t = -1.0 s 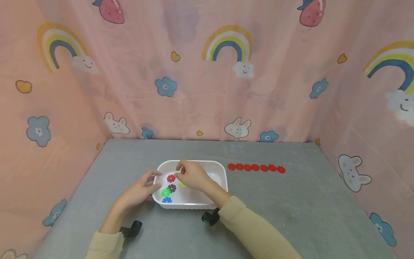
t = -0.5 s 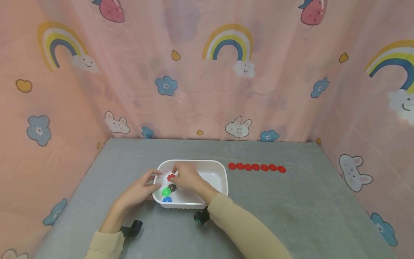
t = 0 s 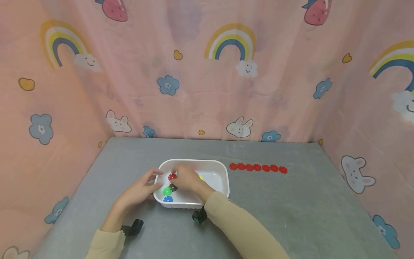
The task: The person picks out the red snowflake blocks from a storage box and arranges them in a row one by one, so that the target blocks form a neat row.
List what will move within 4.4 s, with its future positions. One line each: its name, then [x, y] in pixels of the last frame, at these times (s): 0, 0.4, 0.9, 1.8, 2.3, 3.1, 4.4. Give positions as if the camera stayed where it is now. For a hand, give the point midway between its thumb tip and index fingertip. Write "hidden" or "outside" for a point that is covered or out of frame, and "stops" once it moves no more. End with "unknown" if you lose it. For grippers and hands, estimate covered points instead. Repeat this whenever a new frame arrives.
red snowflake block: [172, 177] [173, 180] [175, 183] [188, 179] [205, 173] [241, 167] [289, 166]
right hand: [178, 177] [179, 181] [181, 183] [194, 177] [211, 172] [246, 166] [295, 162]

